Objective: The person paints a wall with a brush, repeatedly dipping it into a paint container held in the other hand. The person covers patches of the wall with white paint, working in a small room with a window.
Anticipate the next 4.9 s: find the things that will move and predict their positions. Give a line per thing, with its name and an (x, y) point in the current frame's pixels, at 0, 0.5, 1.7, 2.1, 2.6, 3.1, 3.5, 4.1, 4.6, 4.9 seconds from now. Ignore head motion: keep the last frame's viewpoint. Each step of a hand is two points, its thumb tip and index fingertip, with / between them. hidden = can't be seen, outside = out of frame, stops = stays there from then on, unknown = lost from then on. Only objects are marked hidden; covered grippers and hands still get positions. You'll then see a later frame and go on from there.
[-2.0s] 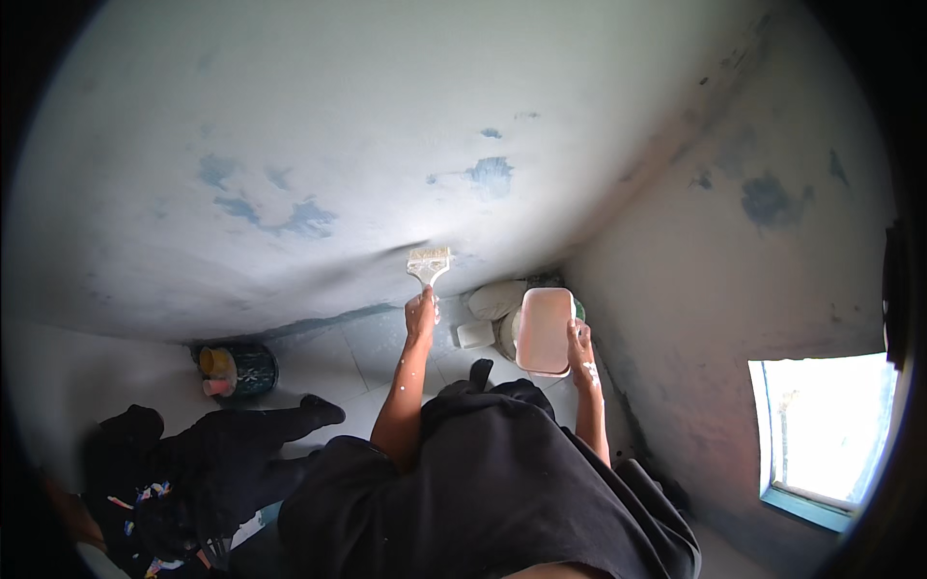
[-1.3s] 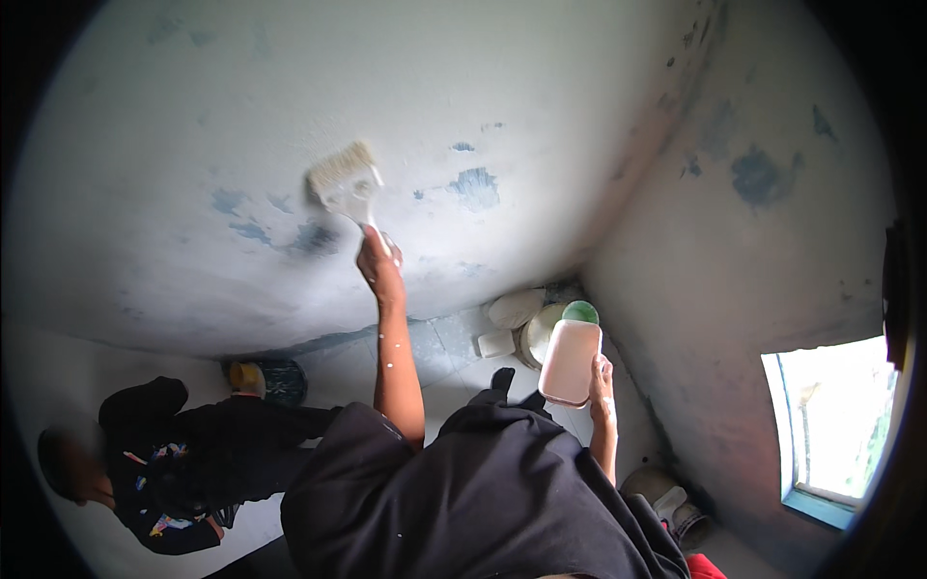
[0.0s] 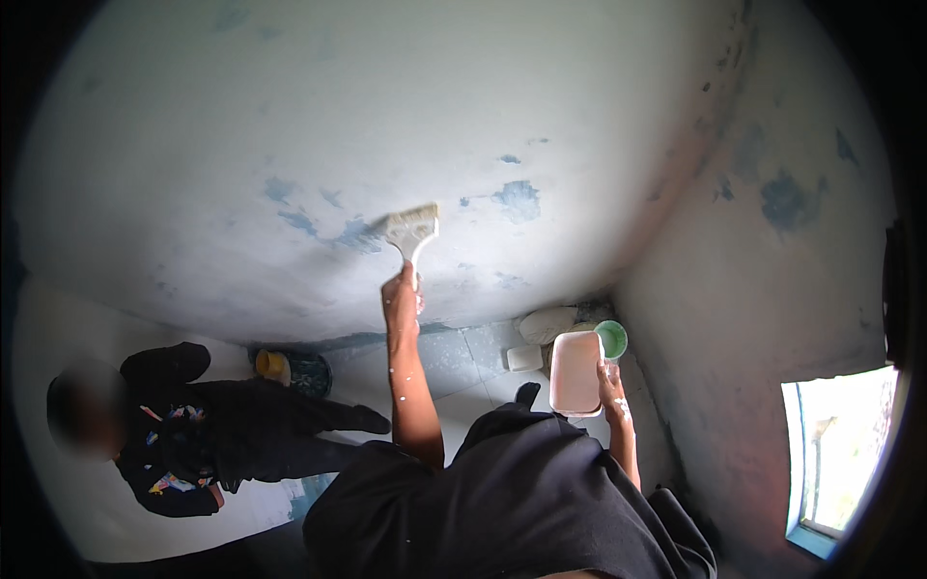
wide white paintbrush: (411, 237) (462, 290) (483, 266) (449, 229) (239, 30) (502, 220) (474, 238) (171, 108) (479, 277) (485, 230)
rectangular plastic paint container: (577, 373) (576, 374) (593, 372) (594, 371) (594, 370) (609, 377) (620, 370) (602, 340) (615, 367) (616, 363)
left hand: (405, 261)/(419, 280) (460, 302)/(471, 316) (483, 283)/(494, 295) (446, 242)/(460, 253) (257, 68)/(280, 61) (508, 250)/(517, 268) (469, 250)/(478, 263) (164, 108)/(201, 120) (478, 297)/(484, 312) (485, 252)/(496, 270)
right hand: (600, 362)/(606, 360) (598, 361)/(605, 359) (615, 361)/(622, 362) (616, 359)/(624, 361) (615, 358)/(623, 358) (632, 367)/(639, 372) (642, 360)/(648, 365) (625, 327)/(627, 326) (638, 354)/(640, 356) (642, 358)/(643, 357)

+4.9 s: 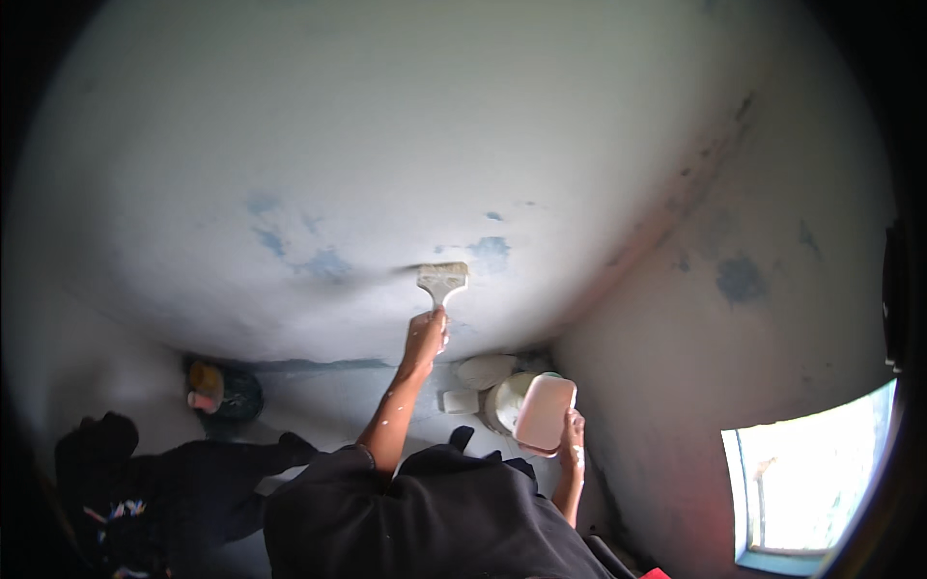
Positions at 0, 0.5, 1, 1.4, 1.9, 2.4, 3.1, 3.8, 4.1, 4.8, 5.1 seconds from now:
wide white paintbrush: (442, 284) (473, 118) (469, 312) (411, 223) (257, 219) (498, 418) (548, 390) (527, 387) (519, 382) stops
rectangular plastic paint container: (545, 414) (545, 420) (548, 418) (541, 429) (391, 445) (519, 437) (550, 416) (535, 403) (525, 397) (520, 396) (519, 392)
left hand: (439, 305)/(448, 324) (470, 178)/(473, 223) (466, 333)/(474, 353) (407, 246)/(418, 275) (259, 254)/(269, 279) (473, 425)/(460, 433) (527, 390)/(515, 393) (519, 361)/(498, 374) (518, 360)/(497, 372) (514, 364)/(500, 363) (515, 371)/(501, 376)
right hand: (571, 410)/(569, 409) (569, 413)/(572, 414) (567, 408)/(578, 405) (556, 418)/(576, 415) (421, 440)/(449, 442) (537, 427)/(552, 422) (577, 410)/(584, 404) (564, 399)/(568, 393) (556, 393)/(557, 388) (549, 392)/(550, 384) (548, 389)/(548, 380)

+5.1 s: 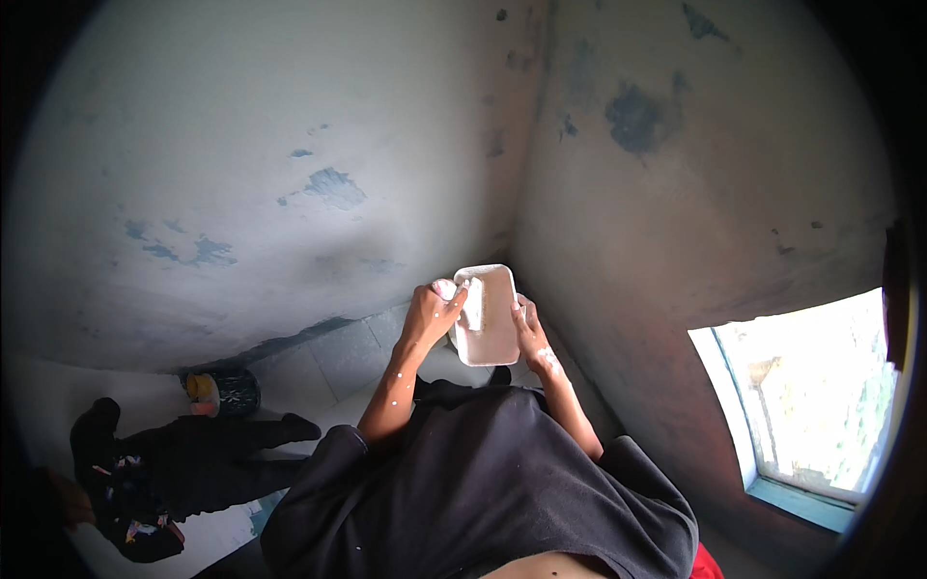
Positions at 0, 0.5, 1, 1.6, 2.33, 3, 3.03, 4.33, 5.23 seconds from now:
wide white paintbrush: (471, 301) (481, 303) (488, 304) (459, 280) outside outside hidden (528, 108) outside
rectangular plastic paint container: (487, 316) (489, 309) (491, 310) (501, 302) (492, 302) (499, 313) (497, 313) (528, 329) (536, 333)
left hand: (467, 290)/(457, 300) (473, 289)/(465, 302) (485, 295)/(474, 302) (417, 271)/(429, 281) outside unknown
right hand: (514, 304)/(517, 297) (521, 299)/(523, 289) (522, 297)/(525, 290) (529, 296)/(541, 286) (515, 293)/(523, 287) (514, 306)/(524, 296) (513, 307)/(523, 297) (548, 321)/(570, 313) (559, 327)/(579, 320)

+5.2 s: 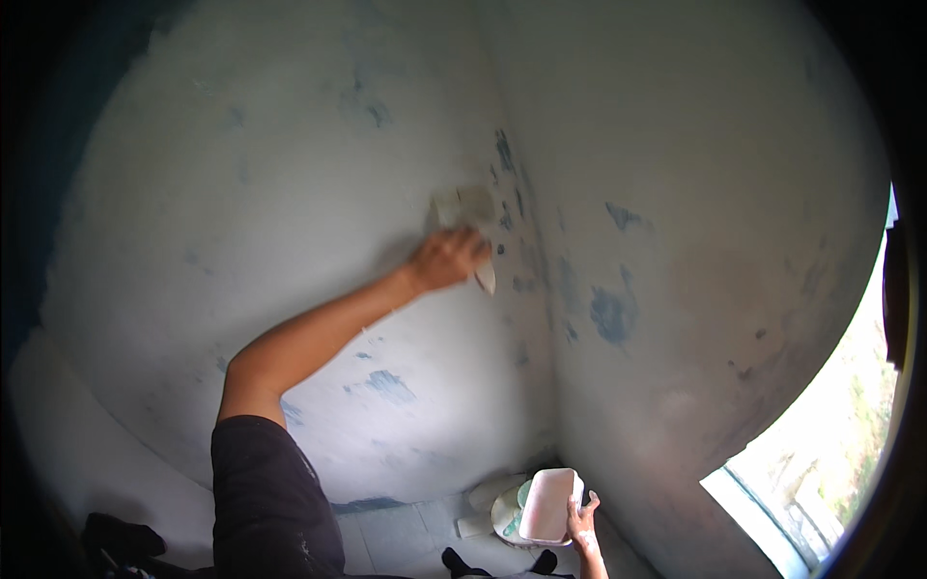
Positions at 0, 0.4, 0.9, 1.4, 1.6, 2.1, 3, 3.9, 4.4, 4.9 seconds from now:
wide white paintbrush: (466, 223) (482, 276) (404, 19) (537, 274) (544, 263) (420, 24) (445, 88) (510, 310) (388, 112) (467, 330)
rectangular plastic paint container: (550, 507) (559, 510) (549, 500) (549, 507) (550, 509) (554, 506) (549, 513) (551, 516) (549, 513) (562, 525)
left hand: (469, 253)/(484, 240) (481, 284)/(479, 276) (408, 37)/(415, 17) (538, 297)/(544, 289) (544, 272)/(545, 258) (428, 44)/(425, 22) (464, 100)/(445, 95) (507, 313)/(506, 308) (395, 140)/(396, 112) (458, 336)/(463, 327)
right hand: (571, 499)/(595, 492) (578, 503)/(600, 498) (570, 494)/(590, 488) (568, 500)/(591, 494) (568, 502)/(591, 495) (571, 498)/(596, 490) (563, 505)/(589, 498) (565, 510)/(592, 503) (566, 508)/(592, 501) (579, 518)/(604, 513)

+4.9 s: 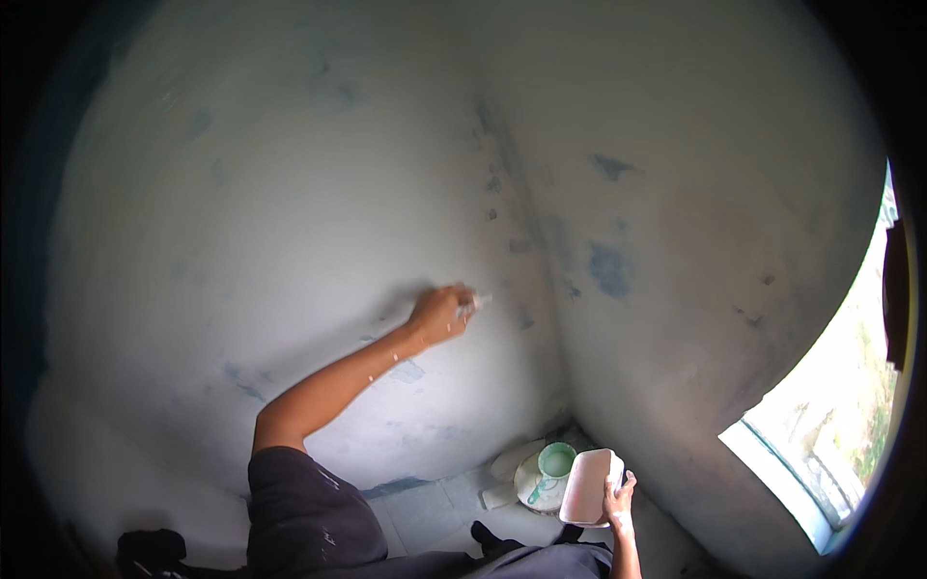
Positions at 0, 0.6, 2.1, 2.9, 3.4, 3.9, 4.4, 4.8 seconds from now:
wide white paintbrush: (472, 304) (271, 40) (533, 300) (521, 260) (459, 201) (466, 238) (487, 309) (352, 247)
left hand: (464, 311)/(468, 301) (284, 50)/(277, 28) (522, 302)/(532, 291) (514, 288)/(528, 277) (466, 209)/(465, 195) (475, 278)/(486, 258) (479, 328)/(484, 314) (371, 284)/(374, 261)
right hand: (605, 479)/(629, 471) (594, 467)/(617, 456) (594, 483)/(619, 474) (600, 484)/(627, 479) (598, 478)/(625, 471) unknown

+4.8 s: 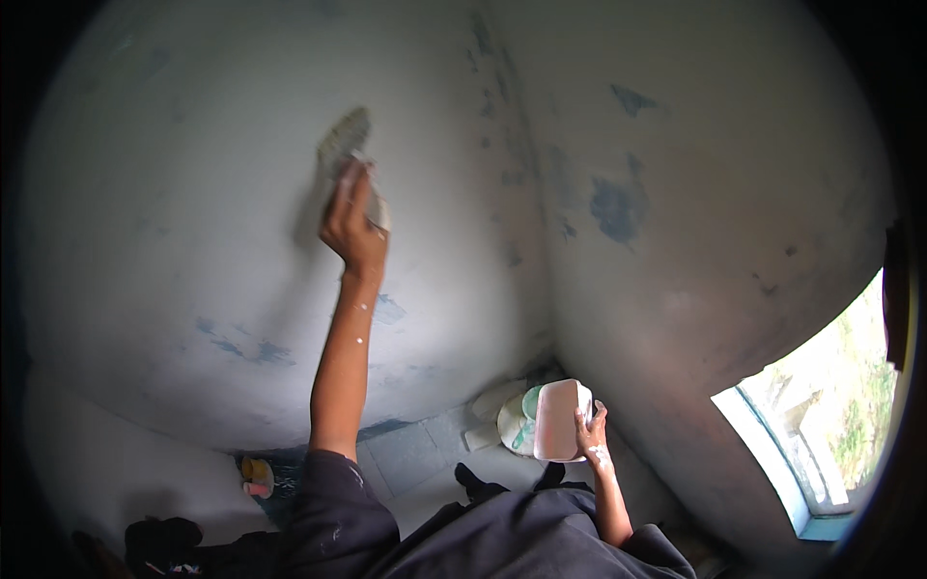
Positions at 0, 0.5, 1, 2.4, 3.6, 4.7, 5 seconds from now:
wide white paintbrush: (353, 159) (446, 243) (367, 207) (223, 151) (434, 205) (244, 106) (460, 208)
left hand: (369, 196)/(373, 172) (452, 260)/(459, 247) (377, 240)/(378, 218) (250, 169)/(236, 153) (436, 210)/(435, 199) (266, 116)/(258, 106) (443, 217)/(454, 200)
right hand: (575, 411)/(599, 402) (580, 417)/(601, 412) (598, 414)/(620, 412) (585, 410)/(609, 402) (575, 415)/(598, 407) (583, 417)/(603, 414) (582, 417)/(604, 412)

